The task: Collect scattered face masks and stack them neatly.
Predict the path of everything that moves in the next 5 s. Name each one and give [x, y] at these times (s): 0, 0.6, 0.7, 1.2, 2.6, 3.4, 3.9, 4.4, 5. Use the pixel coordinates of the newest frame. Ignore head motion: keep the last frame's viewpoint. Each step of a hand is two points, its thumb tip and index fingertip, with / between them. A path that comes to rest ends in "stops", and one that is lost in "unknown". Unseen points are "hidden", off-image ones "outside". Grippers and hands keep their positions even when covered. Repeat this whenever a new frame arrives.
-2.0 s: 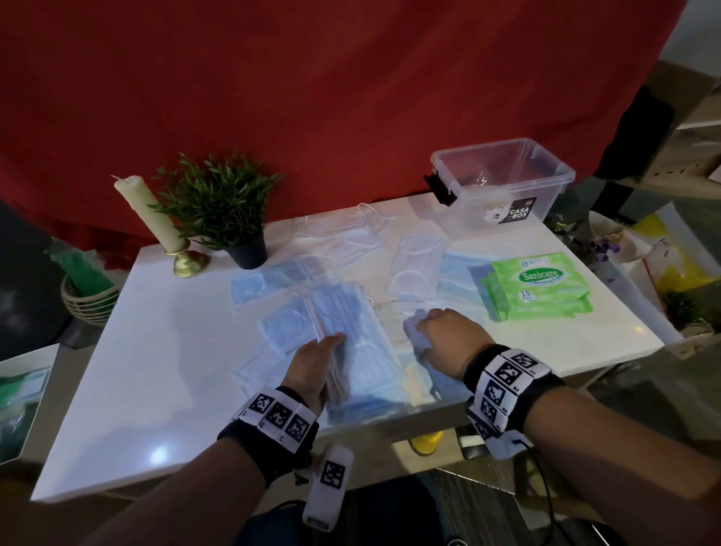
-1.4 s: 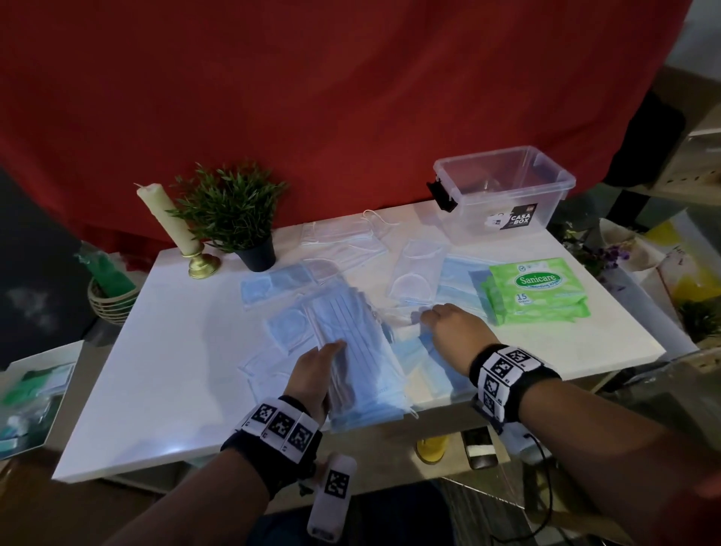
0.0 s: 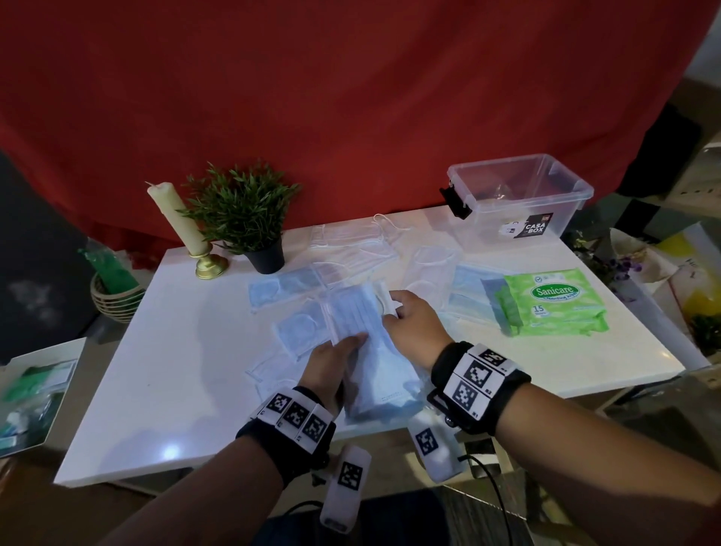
stack of blue face masks: [370, 360] [333, 334] [340, 339] [351, 349] [326, 346] [329, 338] [341, 359] [355, 367] [324, 347]
blue face mask: hidden [454, 362] [456, 366] [464, 341] [343, 331] hidden hidden hidden hidden
blue face mask: hidden [408, 361] [408, 361] [408, 361] [408, 361] [432, 380] [412, 294] [334, 305] [315, 338]
left hand: [361, 328]/[370, 342] [331, 313]/[328, 329] [335, 321]/[333, 336] [337, 328]/[343, 344] [322, 324]/[325, 336] [322, 320]/[323, 335] [333, 341]/[333, 358] [334, 333]/[334, 346] [309, 324]/[323, 337]
right hand: [387, 312]/[387, 292] [448, 355]/[476, 342] [450, 358]/[472, 345] [472, 313]/[476, 325] [368, 315]/[357, 285] [450, 409]/[434, 399] [447, 285]/[435, 275] [374, 298]/[355, 281] [367, 335]/[338, 304]

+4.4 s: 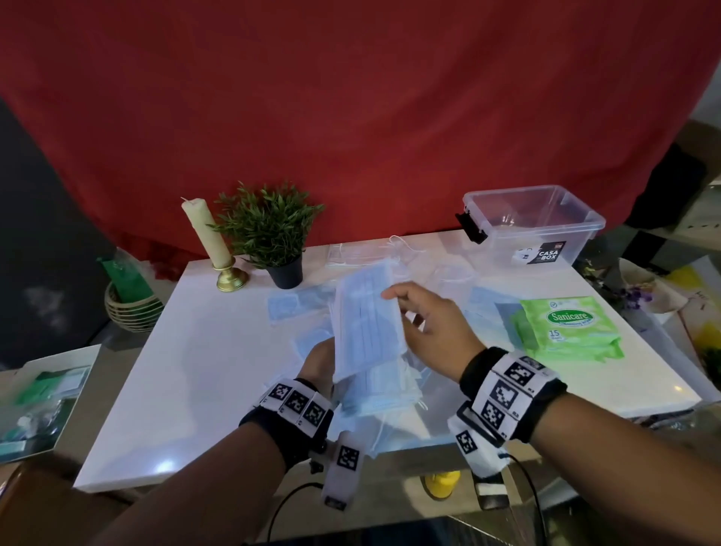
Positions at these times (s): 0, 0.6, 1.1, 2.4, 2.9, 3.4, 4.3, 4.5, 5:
stack of blue face masks: [375, 383] [345, 362] [301, 359] [305, 356] [260, 354] [265, 352] [285, 335] [275, 341] [255, 358]
blue face mask: [367, 320] [343, 351] hidden hidden hidden hidden hidden hidden hidden
pale face mask: [400, 426] [400, 426] [388, 406] [300, 344] hidden hidden hidden hidden hidden
pale face mask: hidden hidden hidden hidden [323, 342] [326, 325] [277, 314] [272, 316] hidden
left hand: [355, 349]/[355, 361] [332, 339]/[343, 352] [292, 346]/[292, 362] [275, 343]/[299, 346] [248, 348]/[256, 355] [252, 345]/[260, 349] [292, 340]/[288, 354] [278, 335]/[290, 354] [241, 348]/[246, 365]
right hand: [398, 315]/[382, 298] [389, 352]/[361, 320] [406, 450]/[394, 432] [317, 318]/[323, 328] [348, 335]/[330, 309] [354, 331]/[345, 329] [295, 328]/[304, 327] [269, 331]/[293, 343] [342, 335]/[328, 318]

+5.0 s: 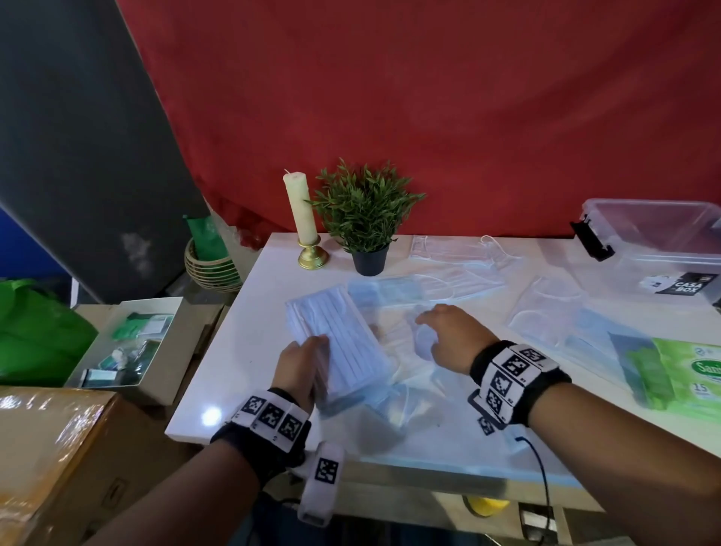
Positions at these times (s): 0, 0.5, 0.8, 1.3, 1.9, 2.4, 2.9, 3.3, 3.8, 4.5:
stack of blue face masks: [339, 346] [340, 348] [330, 340] [356, 351] [372, 354] [383, 355] [427, 350] [416, 327] [373, 322] [373, 335]
blue face mask: [408, 338] [411, 340] [412, 344] [445, 284] [473, 278] [523, 329] [454, 285] [420, 304] hidden hidden
pale blue face mask: [400, 403] [400, 403] [400, 403] [421, 389] [461, 364] [452, 422] [452, 422] [452, 422] [431, 425] [423, 408]
left hand: [329, 333]/[328, 350] [331, 336]/[328, 348] [317, 334]/[320, 342] [342, 338]/[343, 353] [359, 341]/[359, 354] [368, 341]/[365, 357] [406, 325]/[401, 341] [394, 310]/[410, 320] [360, 308]/[355, 322] [356, 320]/[350, 337]
right hand: [433, 339]/[417, 317] [448, 356]/[426, 348] [455, 329]/[442, 327] [472, 290]/[480, 307] [496, 285]/[498, 292] [560, 336]/[553, 331] [485, 294]/[479, 284] [455, 323]/[451, 321] [423, 387]/[424, 344] [456, 464]/[428, 444]

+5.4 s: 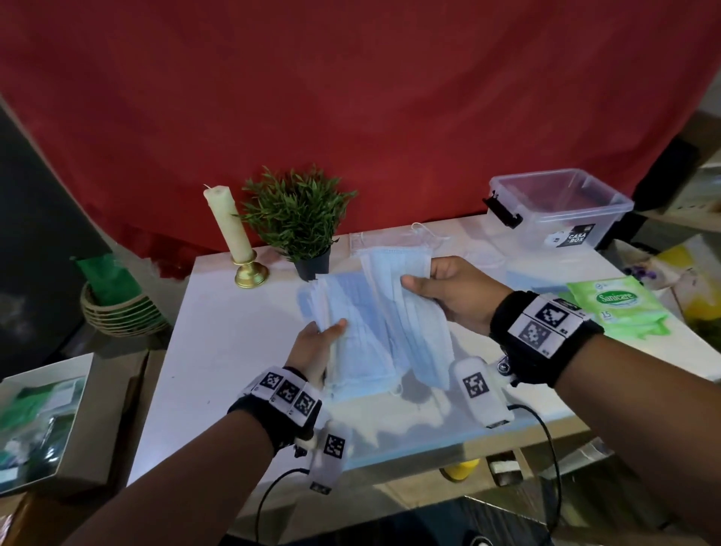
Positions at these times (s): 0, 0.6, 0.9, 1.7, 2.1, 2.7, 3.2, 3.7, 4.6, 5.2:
stack of blue face masks: [356, 335] [385, 351] [398, 325] [321, 338] [303, 352] [313, 338] [376, 324] [366, 313] [344, 326] [375, 308]
pale blue face mask: [410, 315] [413, 295] [414, 305] hidden hidden hidden hidden hidden hidden hidden
blue face mask: [306, 302] [306, 302] [306, 302] [339, 294] [325, 299] [363, 282] [379, 293] [358, 306] hidden hidden
white face mask: [413, 264] [413, 264] [413, 264] [413, 264] [413, 264] [413, 264] [413, 264] [413, 264] [414, 281] [444, 269]
left hand: [348, 319]/[344, 331] [381, 319]/[375, 327] [380, 298]/[385, 329] [312, 336]/[315, 333] [287, 353]/[290, 353] [300, 336]/[300, 332] [357, 305]/[370, 307] [356, 305]/[355, 313] [334, 324]/[334, 325] [376, 295]/[361, 303]
right hand: [403, 281]/[399, 292] [395, 260]/[384, 270] [404, 274]/[415, 285] [353, 284]/[349, 275] [347, 292]/[331, 272] [359, 264]/[363, 261] [378, 267]/[383, 268] [370, 279]/[379, 284] [425, 270]/[444, 266] [444, 242]/[453, 249]

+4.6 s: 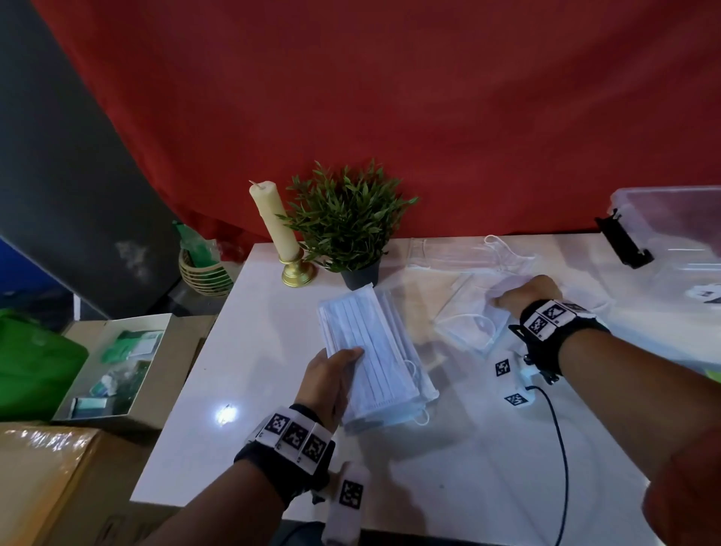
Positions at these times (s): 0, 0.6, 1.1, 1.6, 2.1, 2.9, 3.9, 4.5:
stack of blue face masks: [374, 356] [412, 343] [457, 357] [456, 364] [417, 327] [419, 319] [447, 360] [435, 337]
white face mask: [473, 312] [507, 319] [467, 316] [461, 324] hidden hidden hidden hidden
white face mask: [453, 254] [453, 254] [453, 254] [453, 254] [460, 256] [450, 259] [436, 312] [428, 314]
left hand: [361, 353]/[365, 351] [414, 332]/[400, 331] [449, 338]/[462, 341] [458, 331]/[471, 342] [409, 320]/[411, 329] [400, 312]/[398, 322] [438, 320]/[447, 325] [428, 326]/[428, 332]
right hand: [491, 301]/[519, 298] [519, 278]/[529, 290] [442, 311]/[456, 323] [453, 290]/[452, 319] [479, 276]/[479, 272] [485, 266]/[479, 268] [474, 327]/[476, 331] [468, 319]/[496, 344]

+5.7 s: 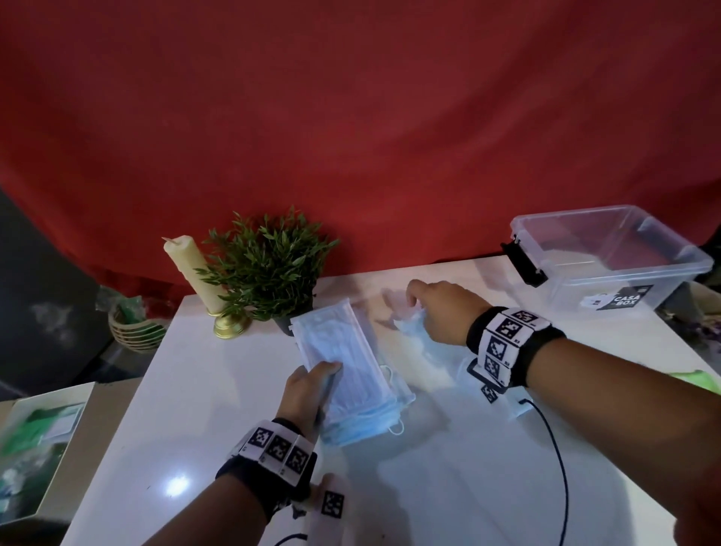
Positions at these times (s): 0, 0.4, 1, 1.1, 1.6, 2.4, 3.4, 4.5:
stack of blue face masks: [350, 371] [355, 397] [383, 434] [387, 434] [386, 396] [385, 391] [388, 394] [396, 387]
pale blue face mask: [422, 332] [402, 370] [374, 396] [376, 395] hidden hidden hidden hidden
white face mask: hidden hidden hidden hidden [487, 358] [467, 357] [388, 376] hidden
blue face mask: [554, 371] [554, 371] [554, 371] [554, 371] [554, 371] [554, 371] [554, 371] [484, 362]
left hand: [340, 364]/[343, 371] [359, 376]/[347, 389] [357, 388]/[370, 411] [348, 373]/[384, 399] [377, 394]/[380, 388] [379, 385]/[381, 382] [378, 378]/[384, 386] [380, 375]/[387, 377]
right hand: [433, 314]/[414, 304] [402, 308]/[404, 316] [391, 340]/[392, 337] [391, 339]/[390, 336] [501, 344]/[498, 336] [483, 360]/[485, 355] [416, 353]/[407, 372] [513, 361]/[509, 338]

